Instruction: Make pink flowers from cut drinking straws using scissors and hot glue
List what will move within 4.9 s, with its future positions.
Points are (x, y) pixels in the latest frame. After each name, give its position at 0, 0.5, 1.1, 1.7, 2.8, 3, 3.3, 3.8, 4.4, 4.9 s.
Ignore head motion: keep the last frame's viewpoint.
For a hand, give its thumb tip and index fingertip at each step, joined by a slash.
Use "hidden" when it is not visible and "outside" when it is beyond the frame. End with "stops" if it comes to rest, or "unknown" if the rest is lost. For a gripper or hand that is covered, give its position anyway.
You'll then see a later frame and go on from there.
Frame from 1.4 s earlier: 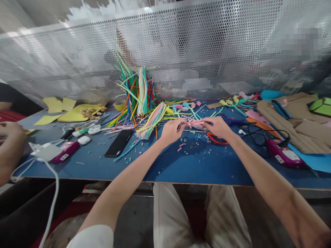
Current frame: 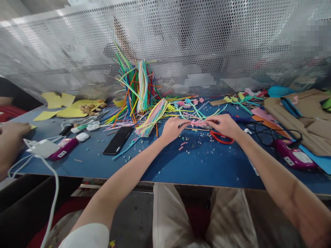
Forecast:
right hand: (207, 123)/(204, 124) (205, 124)/(203, 125) (212, 116)/(211, 118) (193, 131)/(191, 117) (195, 128)/(194, 126) (195, 128)/(193, 123) (196, 129)/(193, 120) (195, 133)/(189, 125) stops

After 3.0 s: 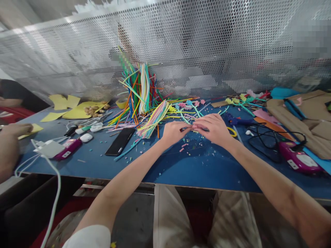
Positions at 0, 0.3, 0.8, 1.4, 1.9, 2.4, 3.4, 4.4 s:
right hand: (196, 129)/(194, 125) (197, 130)/(194, 122) (196, 135)/(190, 126) (198, 133)/(192, 128) (198, 134)/(191, 127) (198, 132)/(192, 127) (203, 126)/(203, 127) (208, 123)/(205, 123)

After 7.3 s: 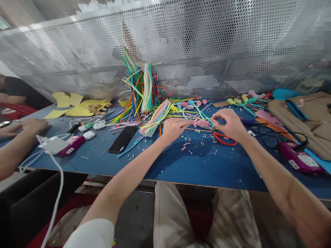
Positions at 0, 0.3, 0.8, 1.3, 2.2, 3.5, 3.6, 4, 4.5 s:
pink straw flower sprig: (201, 124) (200, 121) (199, 119) (200, 120) (204, 149) stops
left hand: (190, 124)/(193, 123) (190, 123)/(191, 121) (189, 122)/(190, 120) (190, 123)/(191, 121) (196, 129)/(196, 127) (190, 125)/(191, 124) stops
right hand: (213, 121)/(214, 122) (219, 115)/(219, 116) (213, 120)/(213, 120) (216, 117)/(210, 119) (203, 128)/(198, 132) (221, 128)/(194, 125) (224, 124)/(195, 125) (228, 117)/(194, 124) (230, 114)/(196, 123)

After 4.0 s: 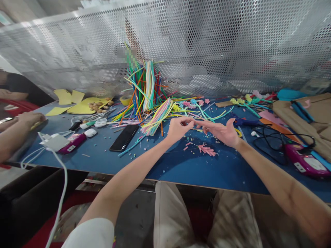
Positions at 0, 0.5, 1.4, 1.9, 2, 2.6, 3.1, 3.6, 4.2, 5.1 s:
pink straw flower sprig: (206, 149) (206, 149) (206, 149) (206, 149) (206, 149) (206, 149) (206, 149) (208, 136) (204, 120) (205, 121)
left hand: (193, 123)/(195, 123) (194, 122)/(195, 122) (194, 123)/(194, 123) (199, 132)/(203, 132) (197, 131)/(201, 132) (199, 134)/(200, 134) (199, 137)/(197, 137) (199, 135)/(200, 135) (193, 122)/(194, 121) (195, 122)/(195, 121)
right hand: (233, 117)/(198, 123) (235, 114)/(199, 123) (210, 124)/(202, 122) (206, 128)/(209, 133) (206, 129)/(205, 128) (207, 128)/(204, 129) (208, 126)/(205, 128) (215, 118)/(211, 119) (214, 118)/(213, 118) (214, 120)/(212, 121)

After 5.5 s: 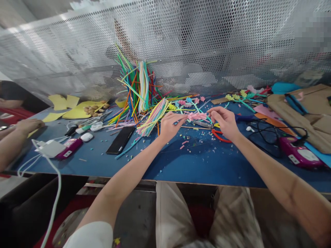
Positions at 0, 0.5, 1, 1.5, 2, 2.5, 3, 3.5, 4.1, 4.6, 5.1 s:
left hand: (187, 119)/(189, 117) (190, 122)/(192, 119) (192, 124)/(193, 121) (192, 123)/(193, 123) (192, 123)/(194, 123) (193, 125)/(194, 127) (189, 122)/(190, 119) stops
right hand: (211, 114)/(208, 115) (210, 117)/(209, 118) (214, 114)/(209, 115) (209, 119)/(209, 119) (210, 118)/(210, 118) (209, 118)/(211, 121) (208, 121)/(211, 119) (208, 121)/(206, 120) (207, 119)/(206, 118) (209, 119)/(209, 119) (206, 120)/(205, 120)

